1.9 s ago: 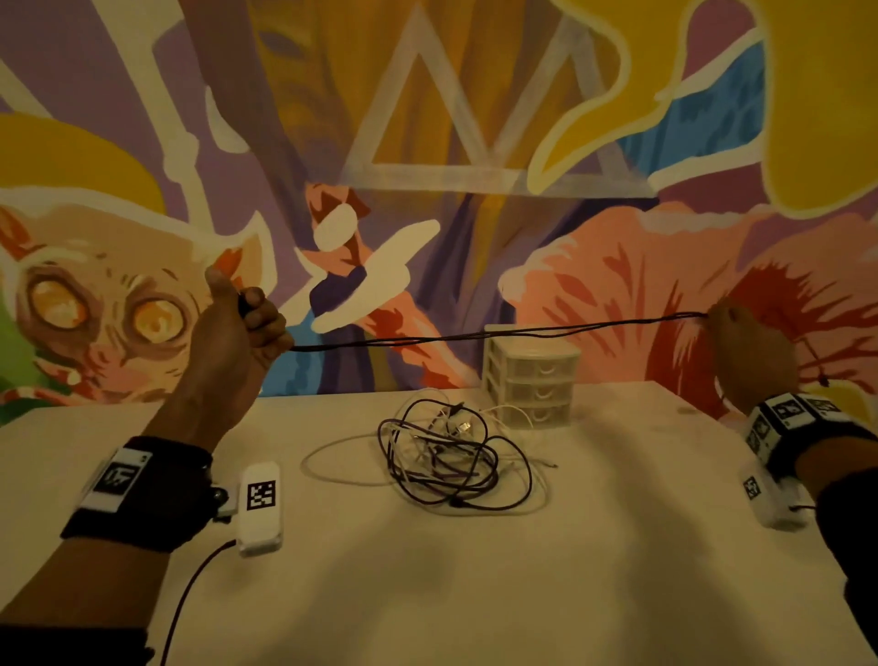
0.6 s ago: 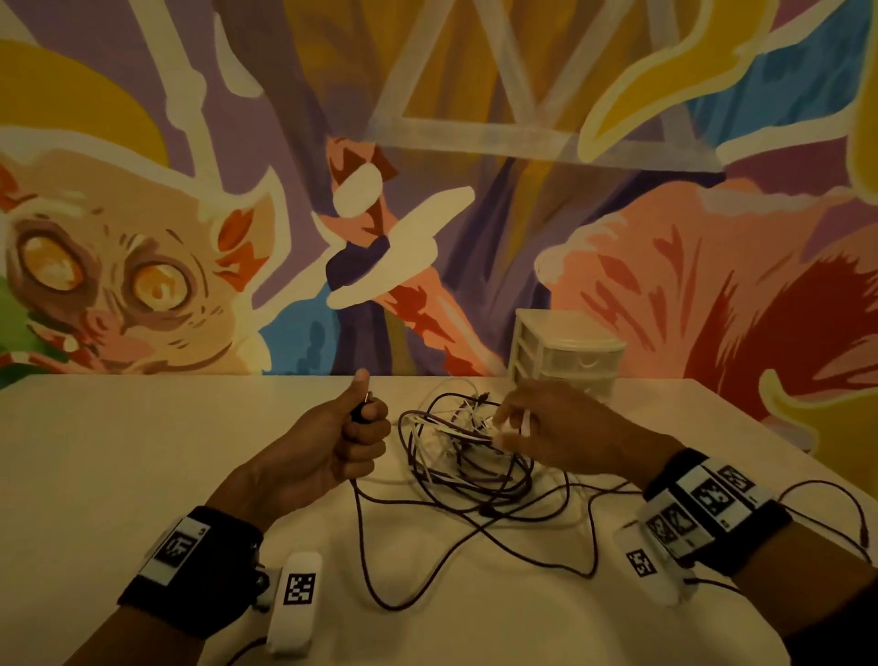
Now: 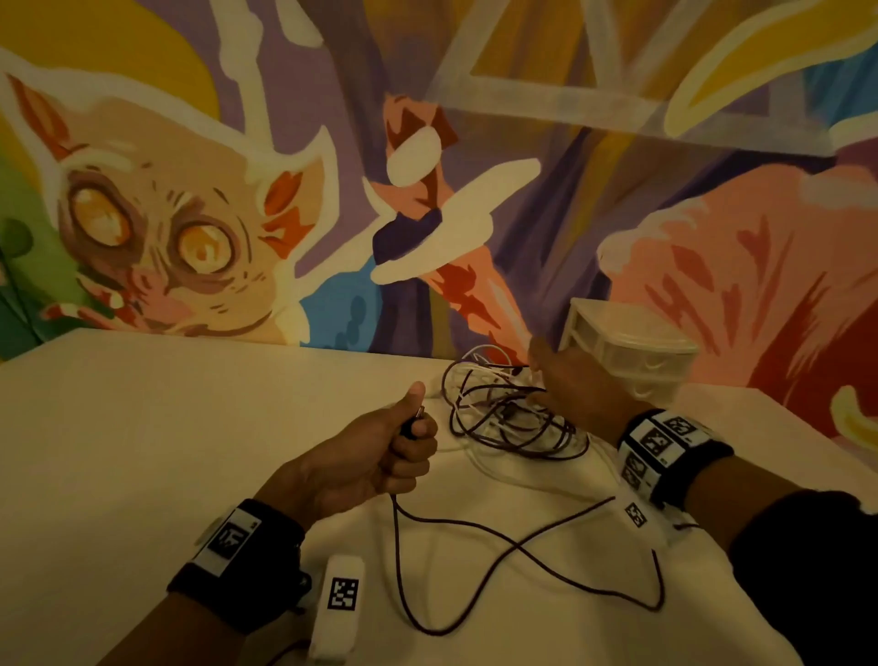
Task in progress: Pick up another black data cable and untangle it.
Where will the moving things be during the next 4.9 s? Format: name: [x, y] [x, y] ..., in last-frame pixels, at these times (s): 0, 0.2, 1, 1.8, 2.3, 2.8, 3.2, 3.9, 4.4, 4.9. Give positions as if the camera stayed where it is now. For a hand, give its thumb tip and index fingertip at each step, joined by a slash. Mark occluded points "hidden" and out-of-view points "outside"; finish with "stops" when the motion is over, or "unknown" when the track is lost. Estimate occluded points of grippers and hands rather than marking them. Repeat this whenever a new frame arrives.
bunch of black data cables: [514, 545] [516, 542] [512, 540] [501, 527] [501, 526] [507, 530] [498, 519] [461, 571] [461, 585] [479, 523]
black data cable: [510, 423] [510, 423] [510, 423] [510, 423] [493, 418] [496, 395] [562, 329] [491, 422] [474, 426] [498, 451]
left hand: [424, 383]/[416, 431] [413, 383]/[408, 430] [418, 387]/[412, 435] [415, 384]/[412, 435] [414, 386]/[410, 436] [412, 383]/[411, 434] [400, 375]/[402, 425] [365, 362]/[408, 399] [415, 375]/[419, 412] [349, 341]/[363, 383]
right hand: [526, 398]/[533, 365] [521, 393]/[534, 393] [524, 441]/[507, 435] [509, 393]/[506, 396] [505, 387]/[527, 383] [522, 338]/[544, 348] [592, 253]/[591, 254] [466, 443]/[471, 444] [446, 474]/[450, 464] [515, 430]/[503, 414]

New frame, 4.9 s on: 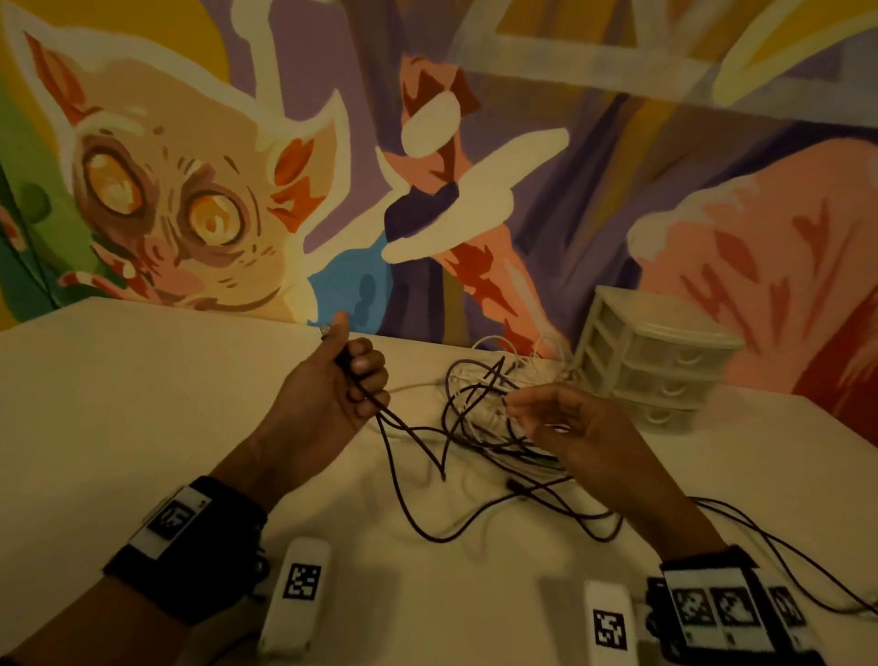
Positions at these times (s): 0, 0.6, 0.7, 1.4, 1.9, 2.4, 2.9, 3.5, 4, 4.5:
bunch of black data cables: [473, 519] [463, 490] [483, 482] [492, 500] [491, 464] [483, 473] [473, 473] [482, 487] [478, 488] [448, 462]
black data cable: [460, 419] [501, 355] [496, 386] [551, 416] [475, 349] [509, 299] [537, 332] [517, 298] [490, 310] [342, 223]
tangle of white cables: [510, 405] [510, 405] [510, 405] [510, 405] [523, 414] [530, 415] [533, 410] [534, 448] [509, 437] [489, 433]
left hand: [343, 312]/[355, 358] [304, 283]/[327, 329] [308, 280]/[335, 329] [533, 473]/[524, 471] [396, 300]/[337, 326] [396, 289]/[394, 336] [491, 368]/[512, 358] [498, 409]/[514, 383] [488, 388]/[488, 385] [379, 293]/[377, 284]
right hand: [522, 420]/[509, 402] [610, 349]/[603, 316] [580, 358]/[572, 332] [555, 367]/[522, 364] [514, 422]/[512, 400] [512, 396]/[514, 395] [555, 363]/[557, 363] [548, 363]/[555, 365] [512, 393]/[519, 383] [513, 443]/[508, 424]

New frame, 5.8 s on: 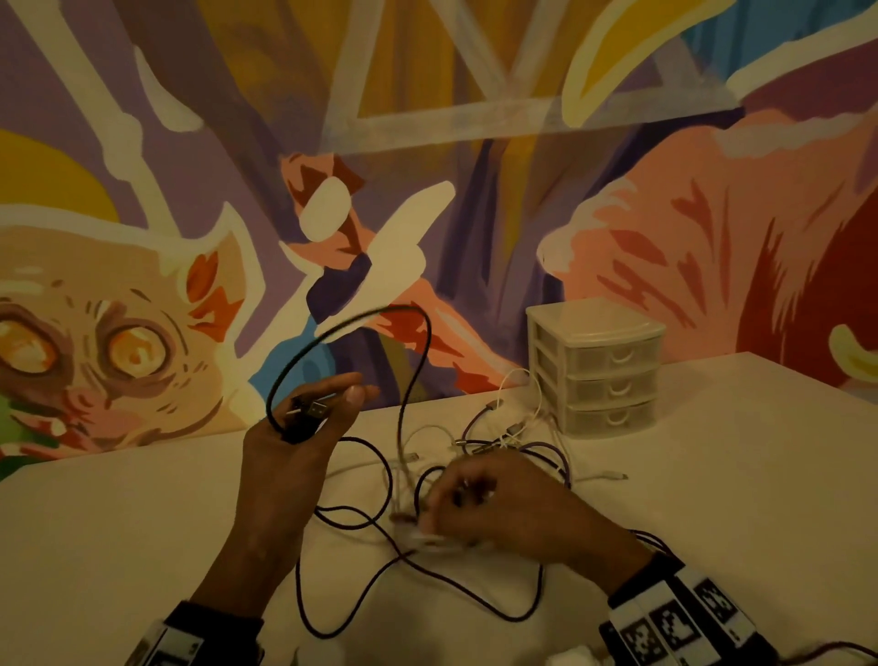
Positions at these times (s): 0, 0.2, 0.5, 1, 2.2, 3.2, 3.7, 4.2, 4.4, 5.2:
bunch of black data cables: [401, 558] [394, 561] [406, 565] [406, 563] [383, 591] [378, 368] [482, 301] [633, 549] [629, 636] outside
black data cable: [391, 309] [444, 227] [560, 437] [618, 472] hidden hidden hidden hidden hidden hidden
tangle of white cables: [460, 488] [500, 440] [475, 458] [488, 476] stops
left hand: [358, 395]/[357, 379] [358, 406]/[360, 390] [426, 436]/[428, 394] [402, 466]/[407, 470] [261, 315]/[281, 352] [18, 228]/[92, 265] [21, 198]/[89, 254] [345, 424]/[351, 485] [337, 428]/[345, 489] [408, 436]/[401, 490]
right hand: [428, 522]/[429, 512] [529, 376]/[525, 370] [470, 430]/[474, 427] [622, 325]/[621, 333] [372, 539]/[382, 393] [544, 368]/[595, 420] [775, 287]/[750, 275] [849, 464]/[852, 461] [771, 464]/[718, 440] [512, 439]/[508, 418]

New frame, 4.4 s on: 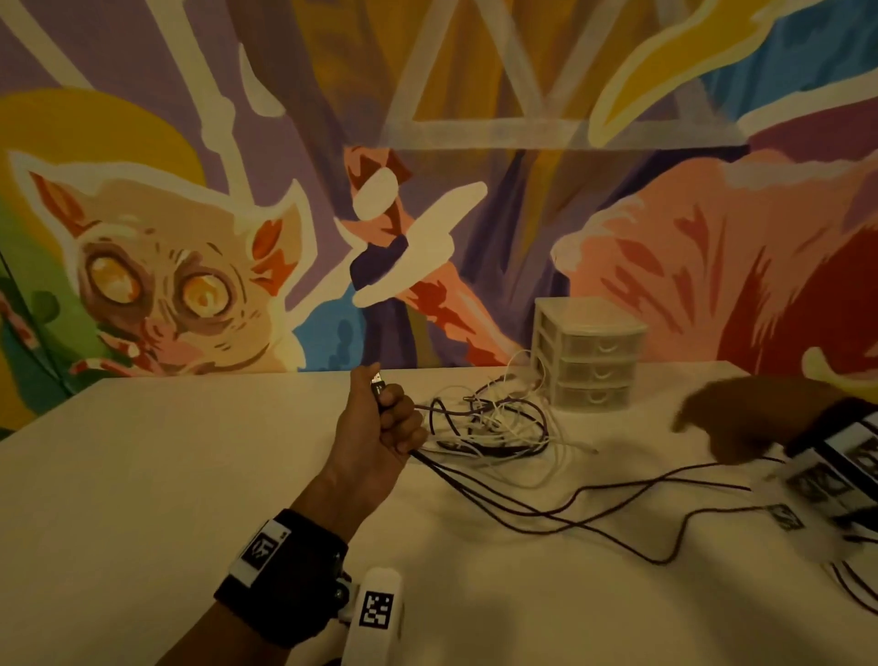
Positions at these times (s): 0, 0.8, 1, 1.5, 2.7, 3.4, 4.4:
bunch of black data cables: [569, 519] [511, 546] [496, 535] [462, 515] [463, 506] [474, 508] [466, 485]
black data cable: [494, 445] [494, 445] [494, 445] [482, 448] [446, 394] [455, 373] [445, 377]
tangle of white cables: [491, 426] [491, 426] [491, 426] [491, 426] [470, 388] [478, 404] [478, 404]
left hand: [384, 365]/[388, 405] [430, 383]/[422, 419] [416, 391]/[408, 425] [406, 392]/[402, 426] [384, 383]/[391, 408] [385, 372]/[408, 402] [320, 346]/[338, 400]
right hand: [700, 434]/[668, 416] [509, 395]/[508, 381] [527, 424]/[513, 439] [508, 387]/[517, 389] [435, 404]/[419, 398] [413, 418]/[431, 411] [513, 358]/[506, 356]

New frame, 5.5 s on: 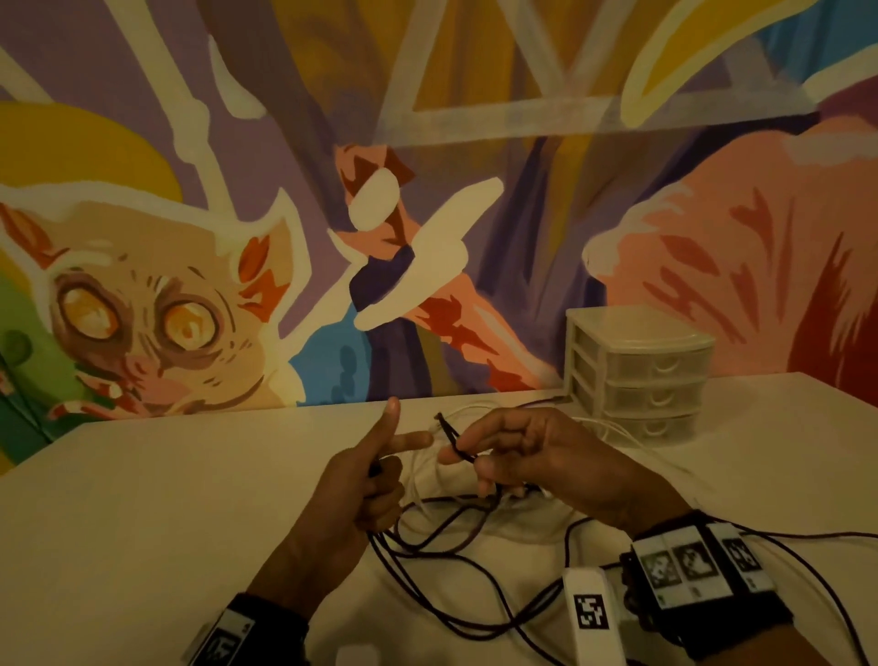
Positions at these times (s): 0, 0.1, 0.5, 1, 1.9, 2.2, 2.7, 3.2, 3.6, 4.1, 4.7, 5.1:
bunch of black data cables: [473, 625] [475, 632] [484, 647] [492, 658] [478, 598] [469, 599] [496, 601] [585, 592] [525, 574] [467, 435] [636, 283] [665, 633]
black data cable: [473, 474] [468, 479] [470, 515] [485, 488] [455, 415] [494, 437] [537, 393] [819, 556] hidden hidden hidden hidden
left hand: [399, 408]/[435, 443] [412, 416]/[442, 445] [455, 473]/[455, 478] [468, 520]/[461, 529] [363, 417]/[378, 434] [365, 416]/[379, 430] [375, 407]/[395, 425] [331, 361]/[355, 396] [417, 327]/[445, 370] [226, 329]/[241, 376] [293, 280]/[317, 324] [380, 428]/[406, 485]
right hand: [482, 463]/[462, 444] [479, 477]/[457, 459] [487, 407]/[457, 424] [507, 403]/[504, 396] [561, 391]/[581, 350] [612, 359]/[599, 350] [744, 311]/[737, 295] unknown

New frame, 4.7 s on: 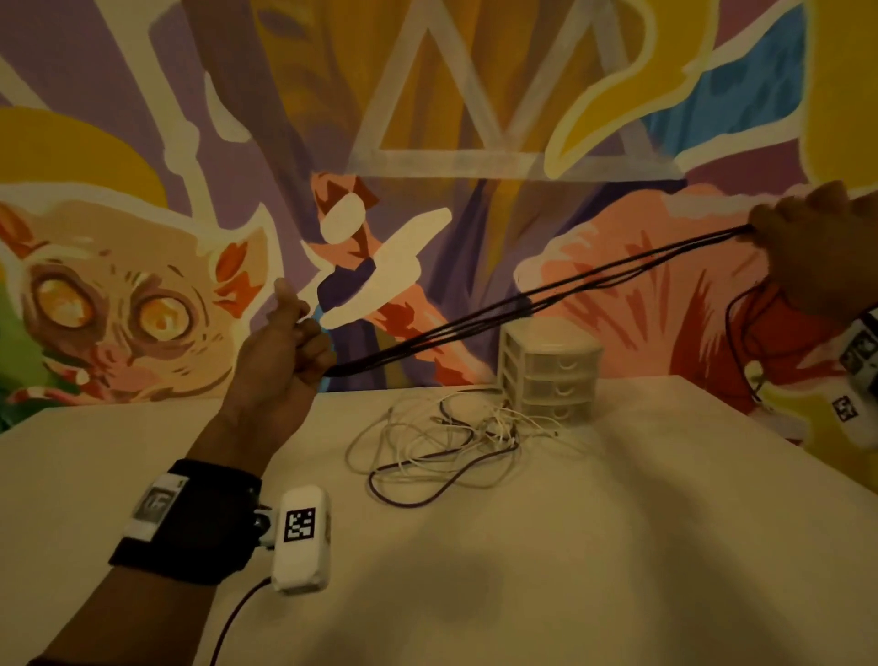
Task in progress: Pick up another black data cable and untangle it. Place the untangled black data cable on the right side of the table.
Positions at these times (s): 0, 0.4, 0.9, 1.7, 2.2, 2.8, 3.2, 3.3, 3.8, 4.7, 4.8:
bunch of black data cables: [528, 302] [533, 530] [404, 554] [383, 551] [385, 553] [447, 569] [453, 538] [454, 549] [460, 555] [456, 506] [458, 508]
dark braided data cable: [432, 497] [432, 497] [432, 497] [432, 497] [463, 499] [435, 408] [421, 452] [418, 457] [409, 431] [408, 416] [409, 417]
left hand: [289, 288]/[305, 321] [346, 400]/[365, 443] [363, 423]/[360, 455] [369, 456]/[363, 471] [362, 451]/[352, 466] [360, 442]/[348, 461] [362, 395]/[360, 419] [364, 405]/[365, 430] [374, 401]/[382, 431] [323, 382]/[339, 404] [329, 383]/[340, 408]
right hand: [801, 265]/[795, 238] [715, 491]/[669, 445] [400, 560]/[422, 560] [458, 346]/[461, 357] [465, 389]/[461, 377] [491, 343]/[487, 334] [430, 416]/[420, 406] [420, 426]/[408, 416] [401, 449]/[398, 438] [436, 414]/[444, 419] [441, 412]/[437, 410]

